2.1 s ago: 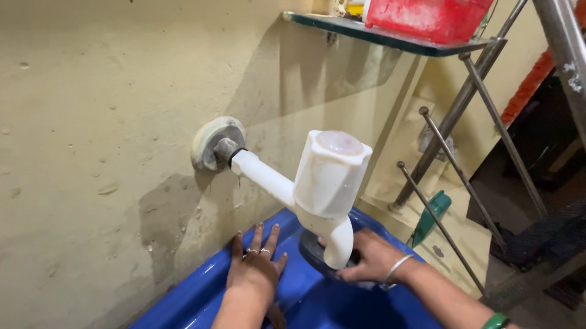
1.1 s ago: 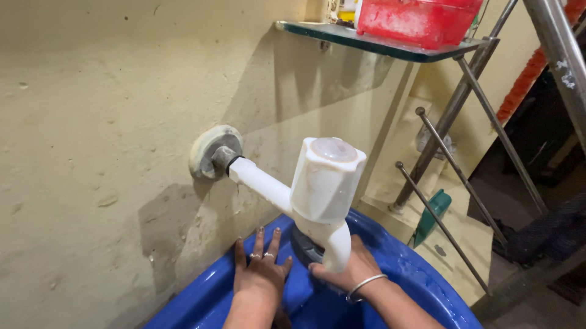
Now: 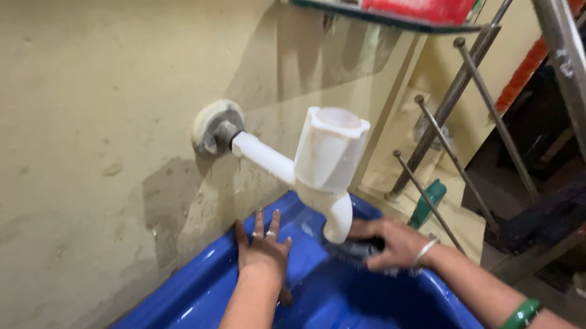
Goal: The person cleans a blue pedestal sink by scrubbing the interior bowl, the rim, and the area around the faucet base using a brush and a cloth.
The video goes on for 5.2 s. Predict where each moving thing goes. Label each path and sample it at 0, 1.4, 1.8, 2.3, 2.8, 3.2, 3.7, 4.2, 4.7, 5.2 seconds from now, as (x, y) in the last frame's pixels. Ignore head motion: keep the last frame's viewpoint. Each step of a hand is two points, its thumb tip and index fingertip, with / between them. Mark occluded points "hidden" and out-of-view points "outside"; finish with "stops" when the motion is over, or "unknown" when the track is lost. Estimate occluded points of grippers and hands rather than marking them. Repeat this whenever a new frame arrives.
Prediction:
black oval scrub brush with white bristles: (355, 249) (336, 241) (319, 245) (350, 228) (350, 234) (328, 226) (325, 220) (368, 233) (366, 231) (376, 213)
left hand: (284, 312)/(290, 234) (250, 269)/(253, 245) (239, 267)/(247, 251) (252, 277)/(257, 246) (289, 247)/(284, 244) (287, 261)/(285, 255) (287, 253)/(287, 253) (283, 261)/(285, 260) (312, 283)/(311, 272) (320, 249)/(319, 235)
right hand: (366, 264)/(344, 230) (321, 242)/(322, 215) (313, 254)/(316, 222) (342, 244)/(339, 208) (360, 256)/(336, 219) (338, 245)/(315, 209) (336, 242)/(311, 208) (399, 248)/(354, 242) (397, 247)/(355, 243) (404, 225)/(371, 221)

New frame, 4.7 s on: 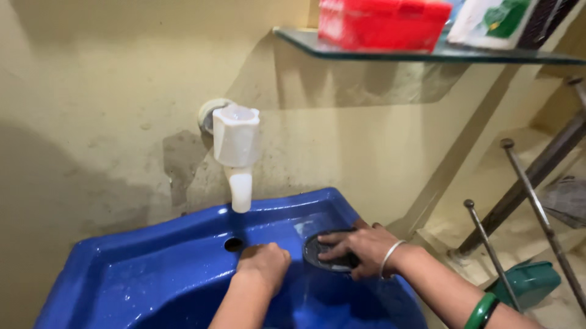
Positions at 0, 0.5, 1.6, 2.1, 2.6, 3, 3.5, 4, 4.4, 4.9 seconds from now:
black oval scrub brush with white bristles: (335, 251) (354, 240) (362, 224) (367, 226) (375, 238) (361, 226) (363, 226) (372, 242) (354, 208) (334, 202)
left hand: (269, 272)/(277, 266) (286, 248)/(294, 239) (315, 263)/(308, 246) (336, 236)/(340, 231) (340, 243)/(339, 236) (335, 243)/(336, 234) (339, 237)/(342, 226) (338, 241)/(340, 233) (311, 217)/(315, 202) (261, 225)/(266, 223)
right hand: (360, 279)/(321, 257) (377, 262)/(348, 246) (370, 253)/(351, 219) (365, 233)/(364, 206) (375, 241)/(368, 219) (358, 229)/(353, 207) (361, 237)/(355, 209) (373, 252)/(366, 221) (349, 213)/(351, 190) (325, 216)/(326, 185)

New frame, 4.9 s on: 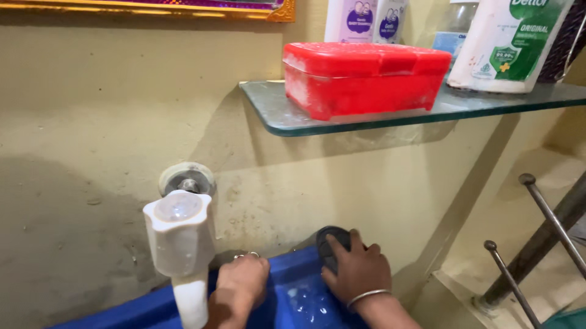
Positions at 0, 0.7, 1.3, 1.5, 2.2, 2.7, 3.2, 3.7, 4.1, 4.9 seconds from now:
black oval scrub brush with white bristles: (336, 255) (316, 281) (298, 294) (312, 290) (301, 292) (290, 303) (313, 297) (299, 294) (308, 314) (295, 294)
left hand: (252, 282)/(258, 278) (261, 271)/(262, 267) (263, 270)/(265, 262) (262, 270)/(265, 257) (265, 276)/(271, 253) (266, 272)/(271, 251) (265, 274)/(272, 255) (266, 274)/(273, 259) (264, 276)/(271, 260) (264, 280)/(269, 263)
right hand: (325, 273)/(326, 233) (299, 308)/(312, 264) (294, 317)/(300, 271) (299, 316)/(306, 268) (294, 322)/(295, 273) (286, 328)/(288, 278) (316, 328)/(304, 277) (303, 328)/(291, 276) outside/(295, 299) (295, 328)/(286, 276)

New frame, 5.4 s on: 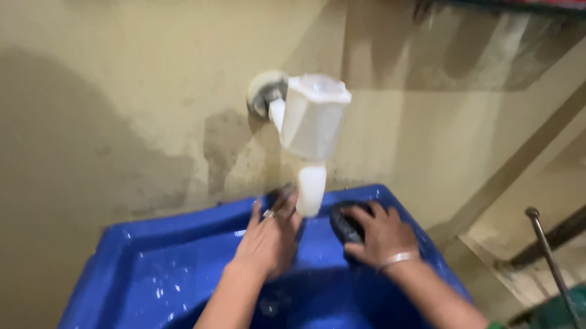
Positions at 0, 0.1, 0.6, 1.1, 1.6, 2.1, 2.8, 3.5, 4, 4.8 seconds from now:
black oval scrub brush with white bristles: (352, 228) (339, 228) (338, 228) (291, 238) (284, 238) (283, 238) (291, 236) (353, 228) (388, 240) (369, 244)
left hand: (287, 238)/(300, 200) (274, 251)/(275, 200) (242, 279)/(238, 208) (244, 241)/(238, 207) (248, 241)/(240, 206) (253, 288)/(244, 205) (257, 296)/(245, 205) (262, 295)/(250, 214) (327, 244)/(329, 230) (322, 243)/(324, 245)
right hand: (349, 250)/(343, 208) (335, 254)/(330, 212) (344, 259)/(317, 223) (295, 263)/(273, 236) (291, 261)/(267, 241) (284, 263)/(265, 242) (299, 257)/(273, 235) (356, 248)/(329, 222) (406, 266)/(376, 235) (371, 271)/(362, 226)

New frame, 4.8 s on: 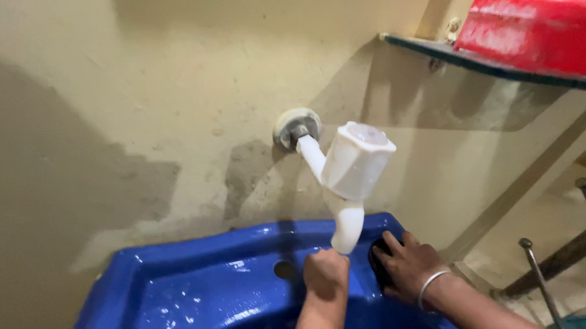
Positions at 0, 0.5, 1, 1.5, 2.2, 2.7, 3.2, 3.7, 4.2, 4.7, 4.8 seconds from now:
black oval scrub brush with white bristles: (386, 267) (382, 271) (367, 268) (375, 264) (354, 272) (376, 260) (371, 269) (363, 267) (369, 261) (377, 245) (378, 246)
left hand: (335, 265)/(337, 267) (333, 264)/(332, 264) (331, 270)/(333, 265) (309, 280)/(309, 257) (307, 271)/(309, 266) (318, 273)/(320, 262) (323, 274)/(324, 263) (324, 293)/(324, 263) (328, 293)/(325, 255) (321, 278)/(324, 261) (322, 272)/(325, 260)
right hand: (390, 295)/(378, 248) (368, 282)/(385, 249) (351, 247)/(372, 229) (355, 247)/(377, 226) (338, 255)/(355, 232) (353, 244)/(377, 225) (350, 258)/(367, 231) (346, 270)/(354, 238) (356, 279)/(350, 239) (396, 271)/(357, 238) (405, 266)/(359, 244)

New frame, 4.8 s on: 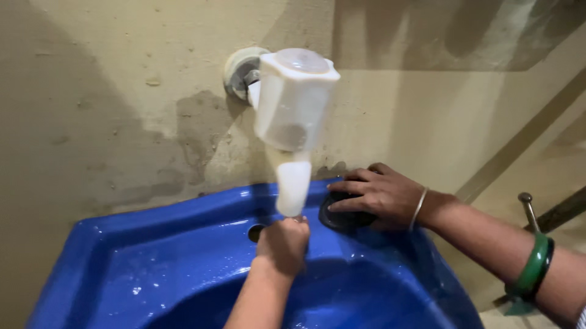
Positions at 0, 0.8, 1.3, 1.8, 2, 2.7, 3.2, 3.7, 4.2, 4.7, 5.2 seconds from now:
black oval scrub brush with white bristles: (350, 209) (348, 212) (348, 212) (349, 208) (353, 207) (341, 217) (359, 216) (353, 213) (371, 235) (371, 233) (351, 213)
left hand: (295, 236)/(299, 225) (274, 259)/(277, 242) (283, 250)/(283, 242) (284, 246)/(287, 243) (282, 250)/(287, 245) (281, 251)/(284, 249) (280, 254)/(282, 248) (286, 258)/(280, 248) (301, 263)/(283, 248) (283, 247)/(289, 245) (285, 241)/(293, 241)
right hand: (377, 229)/(329, 207) (373, 225)/(338, 218) (374, 232)/(337, 215) (368, 228)/(338, 206) (373, 227)/(344, 205) (356, 238)/(331, 214) (371, 232)/(357, 205) (368, 233)/(348, 212) (390, 252)/(372, 224) (387, 266)/(361, 225) (349, 239)/(350, 205)

